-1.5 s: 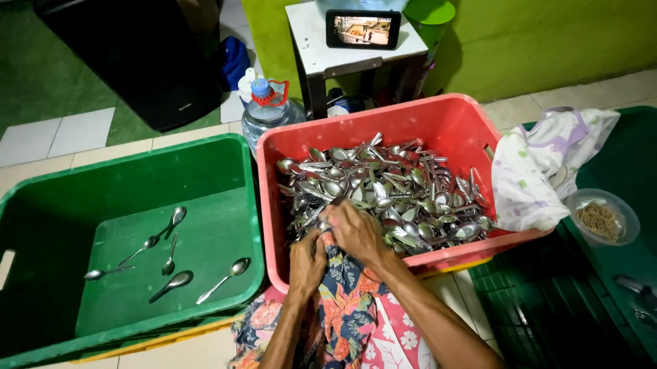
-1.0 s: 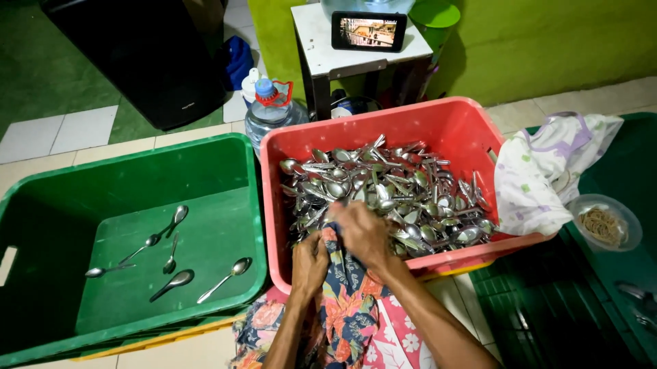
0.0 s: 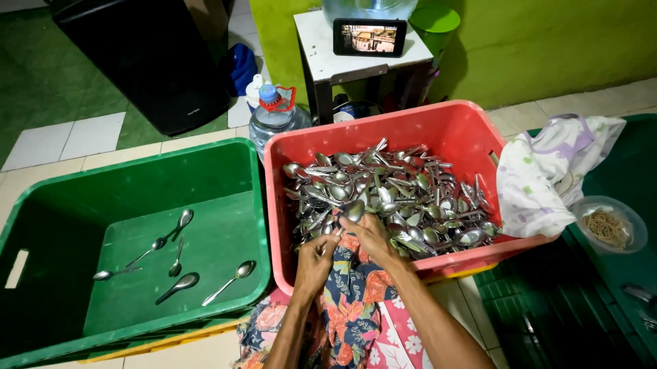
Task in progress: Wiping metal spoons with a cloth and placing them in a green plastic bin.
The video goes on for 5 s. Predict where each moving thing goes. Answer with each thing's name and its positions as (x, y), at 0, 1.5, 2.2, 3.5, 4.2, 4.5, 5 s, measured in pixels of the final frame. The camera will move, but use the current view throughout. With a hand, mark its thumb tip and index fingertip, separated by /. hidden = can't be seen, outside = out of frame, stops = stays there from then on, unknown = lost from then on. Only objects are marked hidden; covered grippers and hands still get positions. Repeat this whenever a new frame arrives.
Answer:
navy floral cloth: (351, 292) (349, 283) (345, 306) (347, 309) (343, 319) (343, 318) (348, 310)
metal spoon: (348, 218) (331, 199) (325, 206) hidden hidden hidden (337, 222)
left hand: (337, 241)/(343, 252) (311, 180)/(319, 200) (317, 183)/(331, 198) (324, 233)/(331, 239) (314, 249)/(317, 245) (321, 255)/(322, 253) (328, 246)/(336, 256)
right hand: (344, 222)/(345, 224) (373, 205)/(368, 191) (322, 243)/(329, 235) (338, 223)/(325, 206) (327, 232)/(322, 224) (339, 221)/(340, 218) (322, 228)/(327, 225)

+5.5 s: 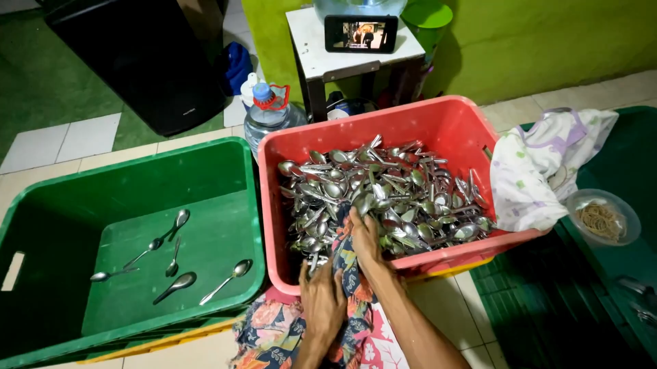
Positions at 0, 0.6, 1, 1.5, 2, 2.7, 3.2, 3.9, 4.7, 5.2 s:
navy floral cloth: (351, 287) (345, 305) (342, 306) (349, 307) (346, 288) (341, 308) (364, 274) (383, 258) (358, 291) (355, 292)
metal spoon: (361, 208) (336, 216) (299, 212) (332, 198) (317, 206) (225, 200) stops
left hand: (338, 271)/(332, 253) (337, 206)/(349, 208) (269, 177)/(277, 168) (321, 196)/(335, 192) (305, 185)/(321, 191) (192, 187)/(194, 182) (235, 189)/(236, 188) (356, 195)/(347, 201) (314, 210)/(323, 221) (325, 213)/(330, 226)
right hand: (354, 209)/(364, 216) (327, 231)/(328, 246) (329, 224)/(326, 242) (329, 239)/(322, 221) (344, 215)/(333, 220) (324, 245)/(326, 249) (383, 162)/(381, 171) (398, 180)/(407, 157) (337, 202)/(337, 196) (338, 201)/(336, 195)

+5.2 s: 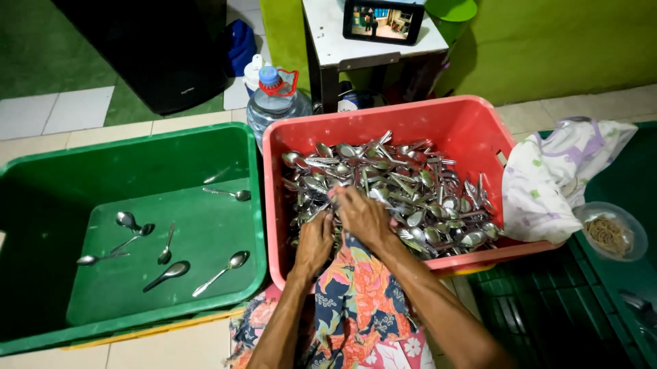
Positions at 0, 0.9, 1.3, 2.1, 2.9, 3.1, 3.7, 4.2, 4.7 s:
navy floral cloth: (357, 299) (354, 284) (360, 284) (350, 297) (346, 291) (346, 291) (346, 280) (347, 294) (345, 289)
metal spoon: (331, 208) (340, 215) (372, 189) (294, 214) (292, 206) (313, 190) (336, 211) (323, 222) (317, 231)
left hand: (330, 217)/(335, 230) (334, 228)/(344, 240) (369, 254)/(366, 239) (314, 213)/(327, 200) (304, 216)/(304, 213) (312, 222)/(317, 216) (325, 227)/(332, 232) (329, 226)/(324, 227) (310, 228)/(307, 221)
right hand: (343, 203)/(341, 197) (356, 199)/(356, 189) (367, 185)/(361, 199) (329, 225)/(338, 239) (338, 217)/(341, 212) (334, 215)/(332, 210) (358, 196)/(359, 188) (336, 221)/(333, 214) (339, 217)/(337, 212)

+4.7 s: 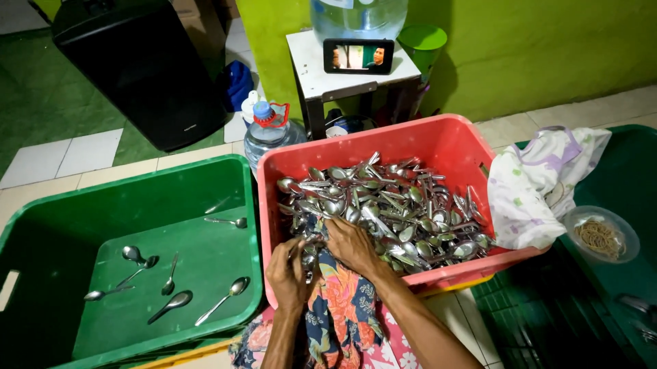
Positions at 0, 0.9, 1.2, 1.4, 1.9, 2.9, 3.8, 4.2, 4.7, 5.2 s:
navy floral cloth: (342, 305) (342, 304) (344, 304) (345, 299) (350, 287) (344, 306) (341, 313) (342, 303) (344, 298) (347, 292)
metal spoon: (310, 248) (318, 233) (321, 228) (323, 225) (325, 218) (298, 235) (257, 232) (187, 273) (233, 264) (233, 264)
left hand: (303, 246)/(300, 239) (312, 238)/(317, 245) (317, 244)/(325, 249) (314, 243)/(323, 248) (317, 239)/(322, 232) (269, 204)/(275, 197) (205, 204)/(220, 198) (147, 255)/(152, 256) (313, 218)/(311, 212) (322, 214)/(323, 206)
right hand: (333, 235)/(330, 231) (325, 232)/(328, 221) (330, 234)/(336, 219) (345, 221)/(351, 210) (357, 207)/(361, 215) (315, 253)/(330, 251) (313, 246)/(325, 243) (367, 221)/(372, 231) (360, 218)/(365, 228) (354, 220)/(362, 226)

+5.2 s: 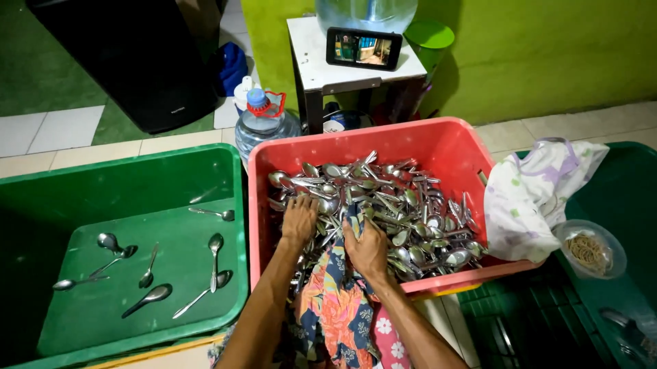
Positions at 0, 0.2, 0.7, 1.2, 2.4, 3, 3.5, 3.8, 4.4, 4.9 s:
navy floral cloth: (334, 299) (334, 300) (333, 306) (333, 312) (334, 303) (336, 302) (337, 308) (337, 317) (338, 304) (334, 303)
metal spoon: hidden hidden hidden (318, 220) (332, 223) (335, 229) (339, 228) (320, 239) (335, 226) (330, 241)
left hand: (312, 214)/(314, 205) (312, 220)/(312, 214) (297, 214)/(291, 210) (306, 242)/(310, 246) (315, 252)/(328, 256) (320, 256)/(328, 267) (320, 259)/(334, 261) (317, 250)/(324, 256) (319, 250)/(326, 260) (300, 252)/(318, 239)
right hand: (346, 225)/(353, 232) (345, 227)/(352, 234) (345, 227)/(355, 235) (350, 224)/(356, 215) (359, 208)/(352, 215) (356, 212)/(358, 205) (364, 212)/(354, 225) (329, 233)/(327, 224) (369, 211)/(349, 209) (355, 219)/(353, 216)

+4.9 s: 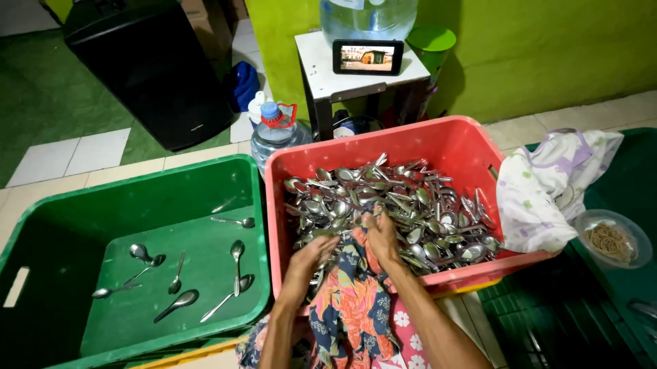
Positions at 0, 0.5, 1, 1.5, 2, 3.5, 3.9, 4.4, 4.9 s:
navy floral cloth: (351, 297) (363, 307) (358, 307) (354, 317) (351, 313) (350, 322) (347, 324) (343, 329) (341, 328)
metal spoon: (344, 236) (360, 229) (338, 219) (325, 210) (343, 231) (326, 236) (331, 203) (336, 210) (324, 203)
left hand: (315, 245)/(331, 234) (364, 250)/(352, 268) (324, 229)/(334, 217) (325, 243)/(328, 250) (331, 252)/(334, 273) (326, 262)/(326, 247) (330, 237)/(333, 219) (322, 237)/(332, 233) (308, 229)/(321, 225)
right hand: (367, 215)/(365, 213) (365, 219)/(368, 227) (341, 244)/(351, 259) (330, 223)/(330, 215) (352, 222)/(355, 204) (342, 224)/(337, 222) (338, 246)/(342, 240) (328, 236)/(335, 239) (319, 239)/(315, 230)

